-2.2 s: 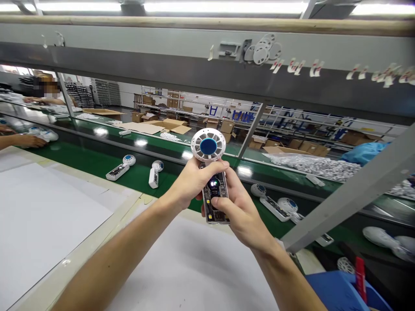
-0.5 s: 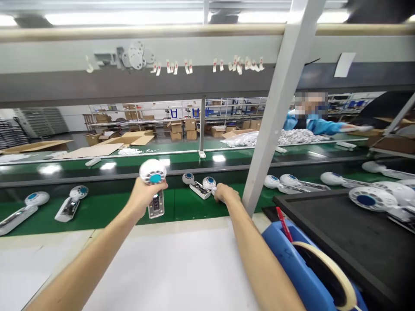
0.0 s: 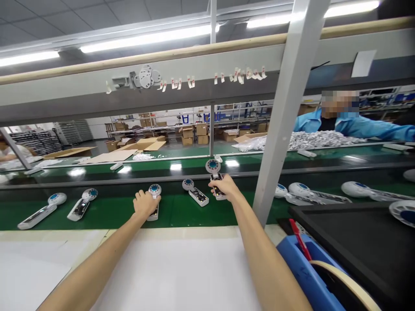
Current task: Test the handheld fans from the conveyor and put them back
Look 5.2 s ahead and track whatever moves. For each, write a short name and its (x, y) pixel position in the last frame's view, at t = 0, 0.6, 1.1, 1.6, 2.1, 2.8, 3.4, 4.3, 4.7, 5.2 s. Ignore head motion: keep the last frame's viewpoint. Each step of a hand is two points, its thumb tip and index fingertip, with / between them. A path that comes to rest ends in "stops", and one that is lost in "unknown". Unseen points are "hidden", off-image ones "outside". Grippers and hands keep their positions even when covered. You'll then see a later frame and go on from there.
white handheld fan: (154, 201) (28, 202) stops
white handheld fan: (216, 179) (215, 153) (189, 144) (149, 157) (137, 155) (134, 155) (134, 158) (182, 160) (200, 161) (200, 189)
white handheld fan: (195, 193) (187, 188) hidden (95, 155) (108, 157) (106, 158) (105, 159) (102, 170) (101, 175) (129, 198)
left hand: (160, 195)/(155, 195) (195, 186)/(193, 189) (161, 169)/(162, 159) (144, 174)/(140, 150) (147, 176)/(140, 150) (145, 179)/(143, 152) (144, 173)/(146, 155) unknown
right hand: (209, 180)/(212, 181) (214, 163)/(212, 150) (192, 161)/(203, 135) (167, 173)/(182, 143) (164, 176)/(176, 143) (164, 181)/(179, 142) (167, 176)/(178, 145) unknown

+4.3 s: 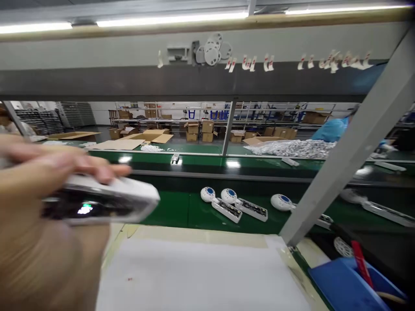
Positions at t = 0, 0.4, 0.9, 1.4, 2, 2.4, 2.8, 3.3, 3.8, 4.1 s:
white handheld fan: (276, 163) (293, 166) (244, 194) (231, 204) stops
white handheld fan: (173, 166) (166, 170) (167, 197) (13, 204) stops
white handheld fan: (220, 205) (220, 205) (220, 205) (190, 205) (189, 197) (180, 164) (186, 152) (189, 155) (181, 153) (179, 153)
white handheld fan: (244, 206) (244, 206) (244, 206) (215, 208) (230, 164) (242, 149) (240, 153) (231, 158) (235, 158) (236, 158)

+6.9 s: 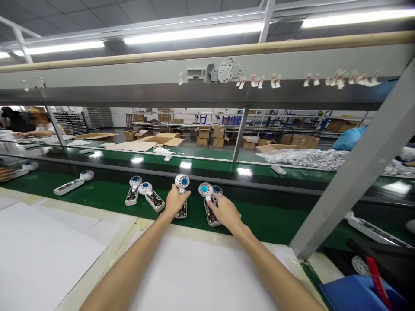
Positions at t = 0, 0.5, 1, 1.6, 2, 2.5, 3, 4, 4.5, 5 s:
white handheld fan: (182, 195) (105, 187) stops
white handheld fan: (209, 204) (115, 190) stops
white handheld fan: (151, 197) (142, 195) (148, 170) (184, 154) (192, 156) (198, 157) (199, 159) hidden (118, 167) (146, 168)
white handheld fan: (219, 195) (214, 200) (227, 171) (238, 157) (236, 158) hidden hidden hidden (252, 198) (253, 200)
left hand: (189, 192)/(183, 189) (152, 190)/(142, 187) (161, 170)/(152, 167) (198, 171)/(183, 147) (204, 177)/(190, 148) (207, 180)/(193, 150) (208, 186)/(195, 151) (213, 176)/(199, 161) (153, 153)/(146, 161) (179, 161)/(172, 165)
right hand: (210, 201)/(212, 202) (218, 215)/(222, 209) (219, 179)/(229, 178) (230, 173)/(236, 163) (229, 179)/(234, 152) (227, 183)/(232, 153) (228, 186)/(235, 148) (233, 177)/(230, 163) unknown

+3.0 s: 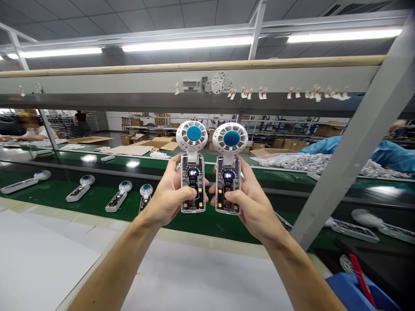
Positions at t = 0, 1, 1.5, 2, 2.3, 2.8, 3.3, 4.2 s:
white handheld fan: (193, 166) (183, 176) (117, 172) (145, 173) (184, 186) (179, 199) (170, 198) (145, 202)
white handheld fan: hidden hidden (241, 200) (245, 202) (247, 203) (228, 209) stops
white handheld fan: hidden hidden (276, 216) (276, 216) (276, 216) (276, 216) (255, 214) hidden
left hand: (203, 190)/(191, 156) (208, 180)/(194, 165) (151, 159)/(144, 167) (175, 166)/(169, 170) (192, 181)/(185, 179) (185, 196)/(177, 193) (178, 197)/(175, 195) unknown
right hand: (222, 190)/(229, 153) (226, 181)/(224, 167) unknown

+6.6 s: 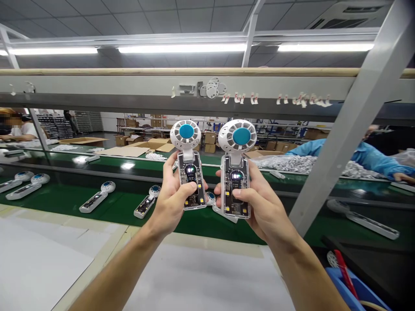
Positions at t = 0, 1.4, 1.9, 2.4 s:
white handheld fan: (189, 164) (157, 179) (119, 177) (198, 201)
white handheld fan: (236, 168) hidden hidden (232, 206)
left hand: (200, 181)/(181, 152) (177, 169)/(169, 170) (164, 173)/(159, 176) (200, 193)/(191, 185)

